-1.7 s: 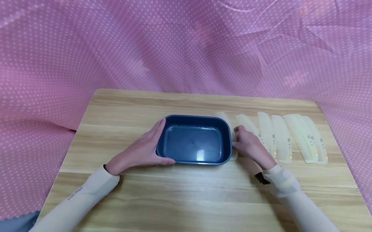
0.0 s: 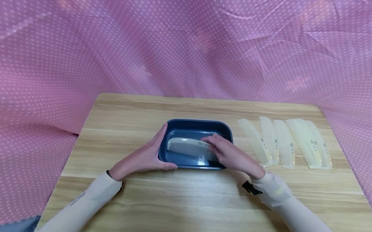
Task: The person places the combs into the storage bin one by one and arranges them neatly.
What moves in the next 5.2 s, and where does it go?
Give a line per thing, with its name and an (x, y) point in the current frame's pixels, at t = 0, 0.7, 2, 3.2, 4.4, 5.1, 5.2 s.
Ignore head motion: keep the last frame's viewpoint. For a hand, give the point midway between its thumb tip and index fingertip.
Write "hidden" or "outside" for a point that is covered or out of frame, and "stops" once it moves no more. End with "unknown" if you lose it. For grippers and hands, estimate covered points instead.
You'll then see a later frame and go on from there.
cream plastic comb: (194, 149) (191, 156) (194, 159) stops
cream plastic comb: (256, 142) (256, 142) (256, 142) (254, 137) (254, 140) (252, 135) (252, 135)
right hand: (202, 144) (199, 151) (236, 131) (254, 139) (257, 135) (254, 132) (254, 132)

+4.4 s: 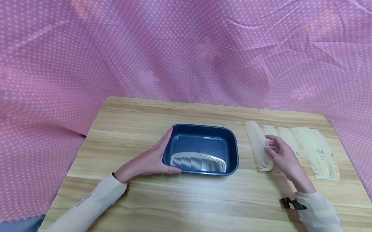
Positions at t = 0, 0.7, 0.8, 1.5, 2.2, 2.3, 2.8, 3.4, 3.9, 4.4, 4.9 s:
cream plastic comb: (259, 146) (257, 141) (257, 141) (248, 140) (230, 143) (226, 144) (218, 146) (211, 149) (204, 152) (199, 159) (197, 163)
right hand: (262, 141) (259, 138) (258, 138) (252, 138) (237, 140) (234, 141) (227, 143) (219, 143) (211, 145) (206, 149) (203, 155)

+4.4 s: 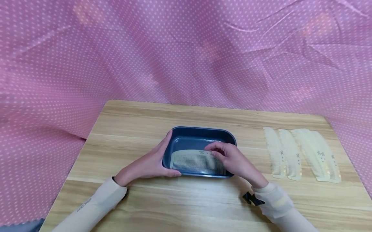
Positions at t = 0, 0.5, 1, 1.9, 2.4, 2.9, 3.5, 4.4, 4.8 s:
right hand: (205, 151) (203, 157) (202, 158) (210, 148) (226, 146) (240, 142) (258, 143) (268, 147) (272, 151)

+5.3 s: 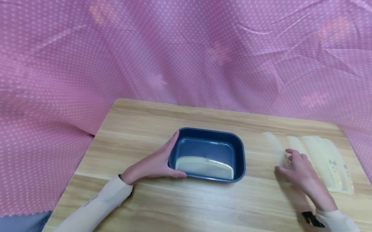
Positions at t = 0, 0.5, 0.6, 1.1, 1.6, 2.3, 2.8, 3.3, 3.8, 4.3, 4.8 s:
cream plastic comb: (278, 153) (275, 154) (274, 154) (279, 152) (276, 147) (275, 147) (271, 147) (267, 148) (259, 145) (245, 152) (234, 152)
right hand: (279, 157) (276, 160) (275, 160) (277, 156) (278, 151) (275, 148) (270, 147) (263, 147) (258, 146) (247, 149) (239, 152)

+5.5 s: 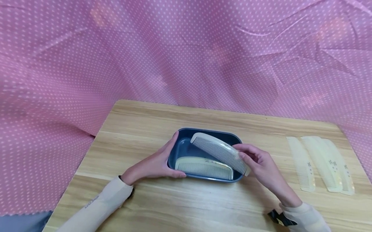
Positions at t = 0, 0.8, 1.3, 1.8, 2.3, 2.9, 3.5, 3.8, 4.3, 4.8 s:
cream plastic comb: (220, 151) (209, 159) (205, 161) (203, 166) stops
right hand: (233, 150) (222, 153) (216, 155) (215, 158) (213, 160) (212, 160) (213, 163) (220, 160) (235, 154) (250, 153)

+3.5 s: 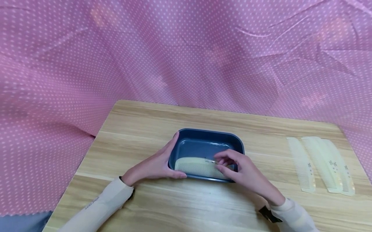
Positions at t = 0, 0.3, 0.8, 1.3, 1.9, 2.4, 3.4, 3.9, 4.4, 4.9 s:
right hand: (213, 163) (220, 160) (235, 155) (250, 154) (270, 156) (282, 160) (293, 163) (301, 161) stops

